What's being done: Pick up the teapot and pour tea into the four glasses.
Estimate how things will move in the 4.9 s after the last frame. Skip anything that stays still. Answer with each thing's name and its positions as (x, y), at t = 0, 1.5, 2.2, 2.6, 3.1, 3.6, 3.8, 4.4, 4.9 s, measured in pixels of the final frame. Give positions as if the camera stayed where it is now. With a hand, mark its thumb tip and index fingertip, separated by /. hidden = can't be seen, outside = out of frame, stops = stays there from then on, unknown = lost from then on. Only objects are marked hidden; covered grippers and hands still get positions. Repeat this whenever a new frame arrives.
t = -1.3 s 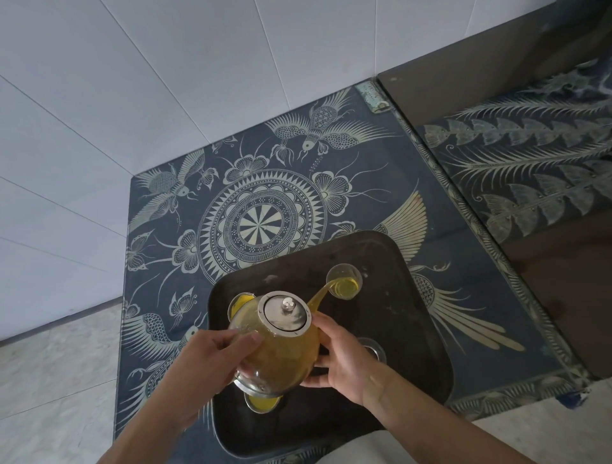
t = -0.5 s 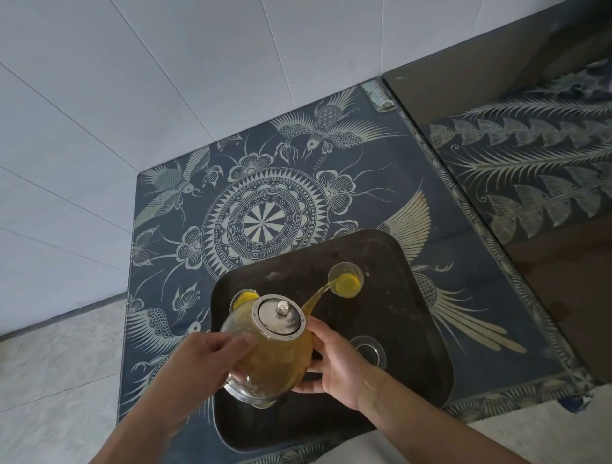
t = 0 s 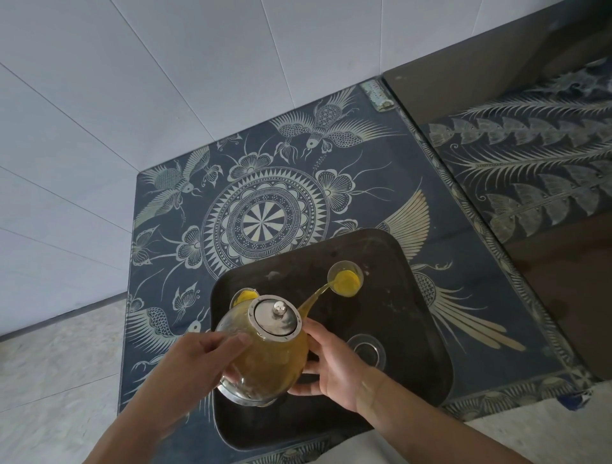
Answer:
glass teapot with metal lid: (263, 350) (261, 341) (276, 329) (285, 321) (258, 354) (240, 439) outside outside outside
left hand: (250, 336)/(244, 376) (246, 325)/(243, 359) (262, 323)/(254, 347) (249, 335)/(251, 351) (206, 399)/(220, 403) outside outside outside outside
right hand: (292, 317)/(283, 322) (294, 314)/(283, 321) (308, 301)/(305, 303) (313, 288)/(318, 280) (293, 314)/(302, 290) (282, 395)/(296, 357) (284, 427)/(292, 395) (304, 442)/(309, 404) (319, 418)/(319, 390)

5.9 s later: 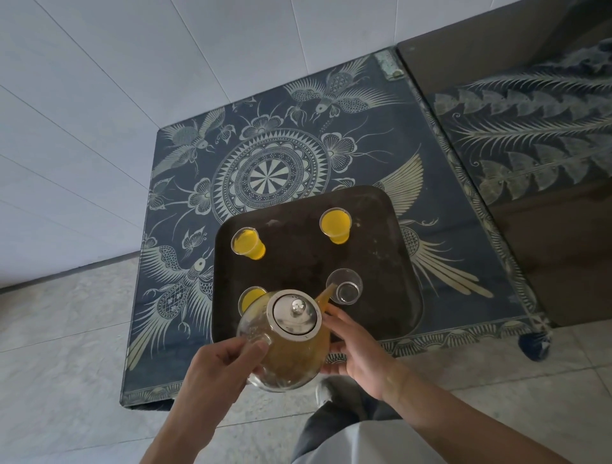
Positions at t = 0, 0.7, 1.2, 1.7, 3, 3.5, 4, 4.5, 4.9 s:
left hand: (270, 344)/(264, 375) (268, 333)/(267, 364) (266, 333)/(261, 362) (266, 332)/(262, 361) (271, 335)/(269, 367) (269, 331)/(270, 363) (268, 329)/(270, 362) (269, 327)/(265, 357) (269, 326)/(265, 357)
right hand: (316, 311)/(309, 307) (316, 308)/(305, 307) (313, 312)/(301, 313) (314, 315)/(303, 315) (315, 318)/(300, 326) (313, 319)/(297, 330) stops

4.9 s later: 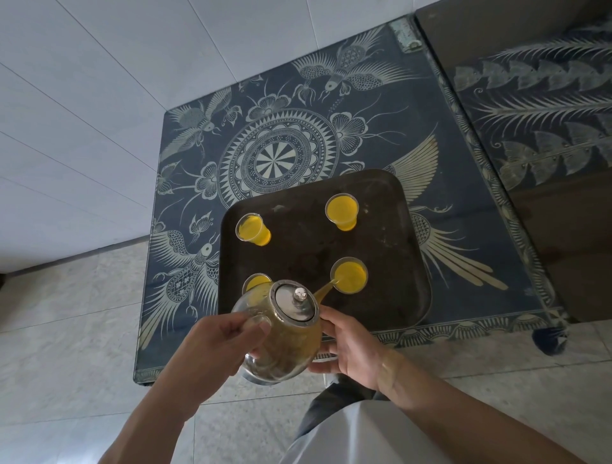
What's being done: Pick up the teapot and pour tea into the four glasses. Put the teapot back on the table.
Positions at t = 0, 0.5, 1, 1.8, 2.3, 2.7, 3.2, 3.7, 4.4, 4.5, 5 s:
glass teapot with metal lid: (278, 331) (282, 329) (288, 318) (221, 266) (159, 237) (147, 241) (155, 248) stops
left hand: (266, 317)/(262, 347) (268, 318)/(267, 348) (274, 321)/(266, 347) (160, 281)/(154, 308) (107, 263)/(116, 273) (115, 265)/(119, 275) (125, 268)/(135, 274) (132, 269)/(147, 276) (138, 275)/(141, 276) (136, 277)/(136, 276) (160, 279)/(160, 276)
right hand: (313, 309)/(296, 320) (317, 305)/(301, 316) (322, 294)/(313, 291) (238, 242)/(248, 216) (153, 206)/(172, 191) (135, 210)/(144, 203) (145, 222)/(153, 213) (146, 220)/(154, 214) (144, 224)/(154, 212) (146, 225)/(156, 213) (231, 218)/(236, 202)

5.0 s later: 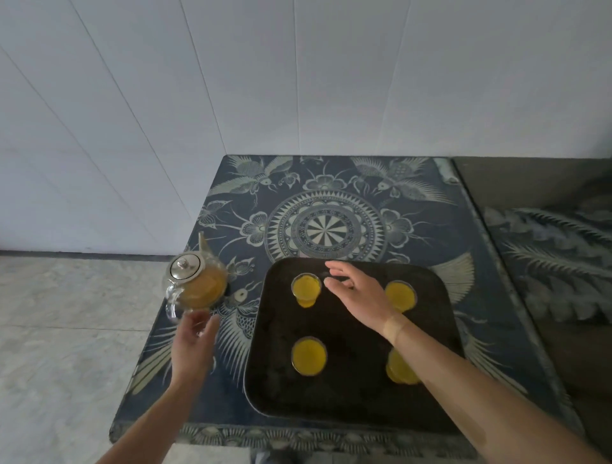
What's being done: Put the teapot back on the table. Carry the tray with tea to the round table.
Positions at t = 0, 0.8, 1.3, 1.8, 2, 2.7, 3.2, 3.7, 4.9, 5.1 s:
dark serving tray with four cups: (354, 338) (354, 338) (357, 338) (358, 342) (359, 343) (355, 347) (354, 360) (342, 383) outside outside
left hand: (221, 316)/(215, 313) (268, 310)/(260, 310) (275, 308)/(258, 303) (267, 314)/(262, 304) (264, 315)/(263, 306) (260, 323)/(260, 314) (250, 352)/(250, 344) (226, 417)/(225, 405) outside outside
right hand: (332, 278)/(330, 264) (470, 329)/(476, 316) (453, 341)/(469, 329) (452, 344)/(455, 321) (457, 344)/(456, 320) (461, 347)/(451, 325) (458, 346)/(446, 320) (437, 342)/(421, 315) (330, 373)/(305, 354) (312, 398)/(286, 379)

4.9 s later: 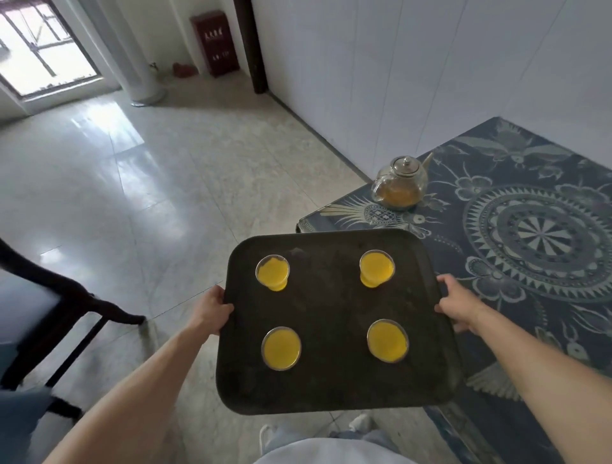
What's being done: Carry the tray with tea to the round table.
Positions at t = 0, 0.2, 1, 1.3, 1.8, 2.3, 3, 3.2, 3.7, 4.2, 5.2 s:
dark serving tray with four cups: (334, 316) (311, 320) (193, 336) (147, 342) (66, 356) (8, 364) outside outside outside outside outside
left hand: (227, 306)/(229, 301) (203, 316)/(203, 311) (75, 365)/(77, 356) (14, 394)/(17, 386) outside outside outside outside outside outside outside
right hand: (443, 307)/(434, 283) (417, 304)/(408, 280) (293, 288)/(282, 272) (243, 281)/(233, 268) (159, 270)/(147, 262) (82, 265)/(64, 263) outside outside outside outside outside

